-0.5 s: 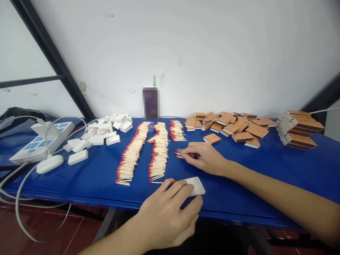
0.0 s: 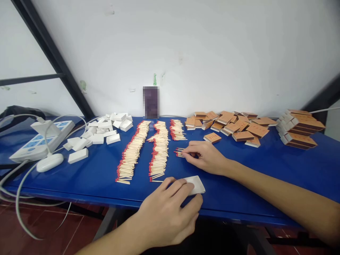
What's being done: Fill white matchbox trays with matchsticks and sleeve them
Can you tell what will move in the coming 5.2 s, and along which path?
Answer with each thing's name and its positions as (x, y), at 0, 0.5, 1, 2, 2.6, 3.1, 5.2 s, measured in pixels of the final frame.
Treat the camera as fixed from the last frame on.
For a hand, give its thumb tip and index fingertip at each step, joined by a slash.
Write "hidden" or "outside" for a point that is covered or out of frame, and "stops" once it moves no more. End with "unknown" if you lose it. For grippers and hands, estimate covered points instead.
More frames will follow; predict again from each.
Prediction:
right hand: (184, 154)/(183, 159) (184, 153)/(182, 158) (184, 153)/(186, 160) (188, 143)/(180, 138) (183, 141)/(180, 142) (185, 142)/(185, 144) (187, 145)/(187, 147)

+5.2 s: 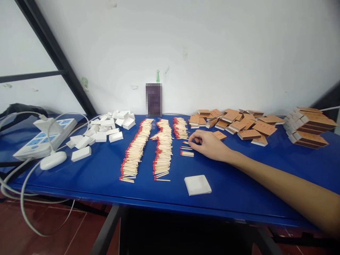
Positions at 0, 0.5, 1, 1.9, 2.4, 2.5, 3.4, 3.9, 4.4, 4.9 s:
right hand: (191, 143)/(190, 146) (187, 144)/(188, 148) (185, 145)/(187, 148) (184, 147)/(187, 149) (185, 147)/(188, 150) (185, 148)/(187, 150) (185, 154)/(185, 153) (184, 154)/(185, 155) (185, 154)/(185, 157) (185, 152)/(186, 155)

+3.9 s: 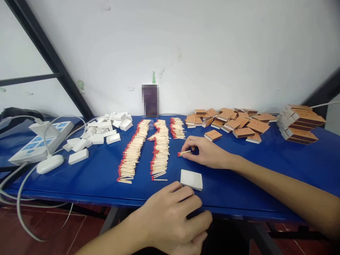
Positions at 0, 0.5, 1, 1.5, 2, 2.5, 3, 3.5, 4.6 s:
white matchbox tray: (191, 180) (191, 180) (192, 180) (191, 172) (190, 170) stops
bunch of red-tipped matchsticks: (184, 152) (184, 153) (184, 152) (184, 151) (185, 150) (186, 149) (190, 154) (190, 167) (189, 171)
left hand: (204, 231)/(204, 218) (204, 230)/(205, 218) (204, 228)/(207, 212) (205, 227)/(207, 208) (205, 223)/(205, 203) stops
right hand: (181, 154)/(182, 155) (182, 153)/(182, 157) (182, 152)/(184, 155) (182, 151)/(183, 153) (182, 151)/(183, 153) (183, 150)/(183, 152) (188, 155)/(187, 157) (189, 170)/(187, 174) (190, 172)/(187, 175)

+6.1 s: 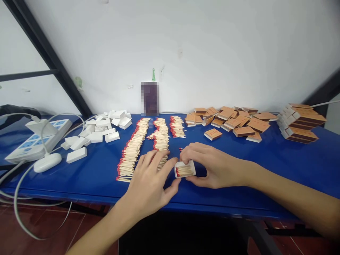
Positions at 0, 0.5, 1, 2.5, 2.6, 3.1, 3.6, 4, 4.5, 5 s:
small bunch of red-tipped matchsticks: hidden hidden hidden hidden hidden (179, 137) (182, 149) stops
right hand: (190, 176)/(185, 168) (187, 151)/(188, 151) (190, 153)/(191, 155) (186, 141)/(186, 140) (184, 138)/(182, 135) (179, 137)/(180, 139) (184, 149)/(186, 150) stops

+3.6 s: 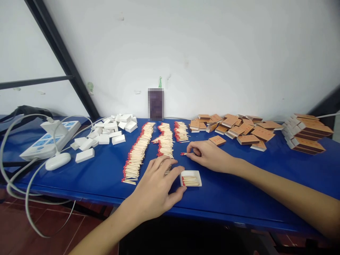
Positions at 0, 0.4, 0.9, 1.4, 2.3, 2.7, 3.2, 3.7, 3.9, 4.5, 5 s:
right hand: (188, 154)/(190, 156) (191, 152)/(192, 155) (190, 152)/(193, 155) (189, 152)/(192, 155) (191, 151)/(192, 153) (190, 153)/(190, 153) (191, 155)/(193, 156) (192, 148)/(188, 146) (191, 143)/(185, 141) (186, 142)/(185, 143) (186, 142)/(183, 143)

